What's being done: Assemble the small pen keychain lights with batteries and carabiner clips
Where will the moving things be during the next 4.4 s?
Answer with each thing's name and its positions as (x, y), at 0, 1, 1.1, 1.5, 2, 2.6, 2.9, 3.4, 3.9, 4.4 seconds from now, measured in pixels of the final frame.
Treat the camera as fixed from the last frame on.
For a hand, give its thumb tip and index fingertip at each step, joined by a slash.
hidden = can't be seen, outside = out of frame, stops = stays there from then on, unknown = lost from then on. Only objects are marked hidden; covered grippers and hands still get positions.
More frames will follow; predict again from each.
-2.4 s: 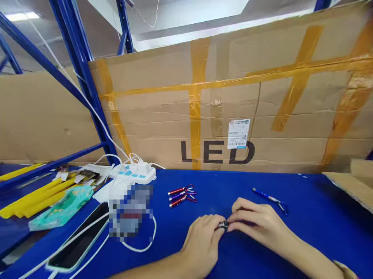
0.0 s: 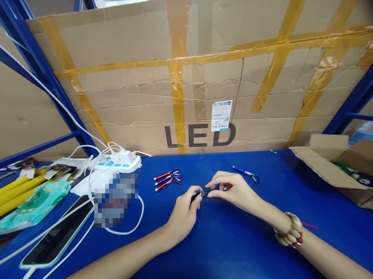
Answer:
black carabiner clip: (225, 188) (223, 187) (224, 189) (213, 195) (212, 197) (206, 203) (205, 203) (204, 204) (208, 184) (203, 191)
left hand: (201, 195)/(206, 197) (201, 191)/(205, 197) (199, 189)/(203, 197) (196, 187)/(197, 202) (205, 196)/(198, 200) (200, 192)/(195, 199) (200, 193)/(195, 200) (200, 193)/(194, 202) (203, 194)/(198, 203) (202, 194)/(201, 204)
right hand: (206, 194)/(205, 188) (225, 187)/(222, 182) (225, 191)/(220, 188) (214, 197)/(210, 193) (205, 199)/(208, 205) (205, 207)/(200, 207) (205, 208)/(202, 209) (203, 207)/(202, 210) (210, 188)/(203, 186) (208, 195)/(198, 187)

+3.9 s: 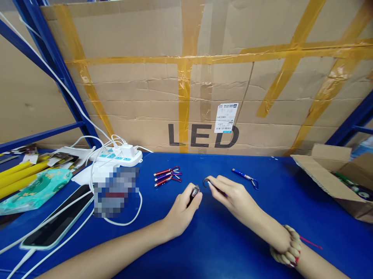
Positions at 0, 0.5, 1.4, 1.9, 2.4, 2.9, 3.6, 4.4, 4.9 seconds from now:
black carabiner clip: (208, 183) (203, 189) (202, 191) (200, 195) (200, 196) (204, 201) (206, 200) (212, 196) (209, 197)
left hand: (202, 193)/(196, 201) (202, 192)/(200, 203) (200, 188)/(194, 195) (206, 195)/(195, 194) (200, 187)/(191, 192) (199, 188)/(193, 194) (200, 187)/(192, 193) (203, 189)/(192, 195) (208, 195)/(195, 195)
right hand: (210, 187)/(203, 185) (207, 193)/(197, 186) (207, 188)/(197, 185) (204, 189)/(195, 188) (201, 193)/(193, 190) (200, 200)/(199, 202) (200, 200)/(200, 206) (204, 194)/(201, 204) (206, 187)/(197, 185)

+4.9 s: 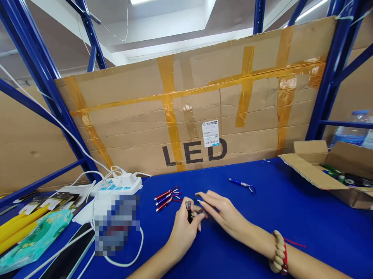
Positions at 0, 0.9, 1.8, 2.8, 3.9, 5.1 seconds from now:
black pen keychain light: (189, 212) (188, 210) (196, 210) (198, 213) (200, 215) (199, 220)
black carabiner clip: (200, 210) (210, 204) stops
left hand: (206, 210)/(195, 212) (203, 210)/(193, 211) (202, 209)/(208, 213) (200, 214)/(207, 208) (200, 217)/(207, 214) (200, 225)/(204, 222)
right hand: (202, 201)/(195, 202) (199, 211)/(201, 216) (205, 203)/(205, 207) (199, 210)/(210, 217) (199, 213)/(209, 221) (204, 220)/(206, 219)

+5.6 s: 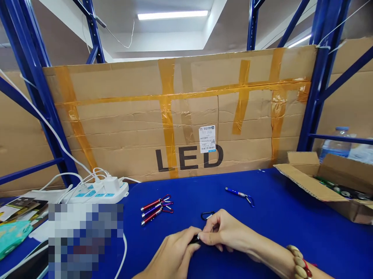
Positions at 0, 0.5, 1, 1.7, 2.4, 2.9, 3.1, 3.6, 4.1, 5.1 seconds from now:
black pen keychain light: (195, 239) (192, 233) (190, 229) (191, 236) (198, 240) (194, 234) (193, 232) (196, 238) (198, 243) (197, 237)
left hand: (196, 242)/(205, 244) (196, 235)/(204, 242) (194, 231)/(197, 240) (196, 237)/(198, 240) (199, 245)/(204, 248) (197, 235)/(204, 240) (196, 233)/(201, 239) (198, 238)/(205, 243) (198, 246)/(207, 248) (201, 244)/(207, 241)
right hand: (193, 242)/(203, 244) (192, 233)/(204, 239) (197, 221)/(197, 215) (196, 231)/(200, 234) (197, 242)/(209, 249) (196, 231)/(201, 236) (203, 231)/(198, 224) (209, 229)/(202, 234) (201, 240)/(204, 243) (200, 235)/(205, 238)

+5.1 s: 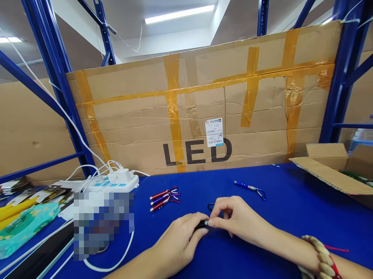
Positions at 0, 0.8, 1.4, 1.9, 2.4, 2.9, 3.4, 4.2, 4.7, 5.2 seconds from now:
black pen keychain light: (202, 224) (202, 223) (201, 219) (202, 230) (200, 222) (199, 222) (201, 230) (199, 227) (199, 228) (201, 235)
left hand: (206, 230)/(213, 228) (202, 225)/(210, 226) (202, 220)/(209, 226) (206, 233)/(206, 235) (203, 224)/(209, 225) (203, 223)/(208, 225) (206, 233)/(206, 235) (205, 230)/(209, 228) (206, 229)/(207, 232) (210, 240)/(206, 240)
right hand: (205, 221)/(211, 225) (206, 221)/(214, 235) (214, 217)/(208, 217) (208, 225)/(211, 228) (204, 224)/(211, 229) (215, 216)/(207, 218) (213, 219)/(212, 226) (207, 226)/(213, 228) (217, 221)/(209, 224) (213, 226)/(213, 231)

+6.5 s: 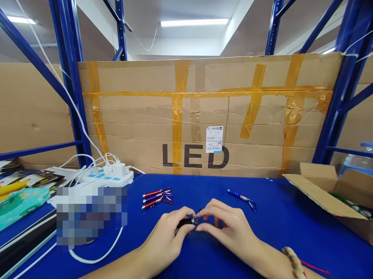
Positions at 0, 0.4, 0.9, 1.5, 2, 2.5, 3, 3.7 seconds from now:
black pen keychain light: (188, 222) (192, 227) (192, 231) (193, 228) (193, 234) (192, 228) (187, 217) (191, 228)
left hand: (191, 222)/(197, 224) (193, 229)/(201, 233) (195, 234)/(200, 240) (193, 230)/(202, 236) (193, 236)/(197, 238) (191, 230)/(202, 232) (190, 218)/(198, 218) (191, 230)/(197, 233)
right hand: (197, 224)/(195, 218) (203, 223)/(200, 223) (195, 230)/(199, 231) (196, 225)/(201, 226) (205, 226)/(208, 241) (194, 221)/(204, 246) (200, 221)/(200, 217) (193, 226)/(200, 234)

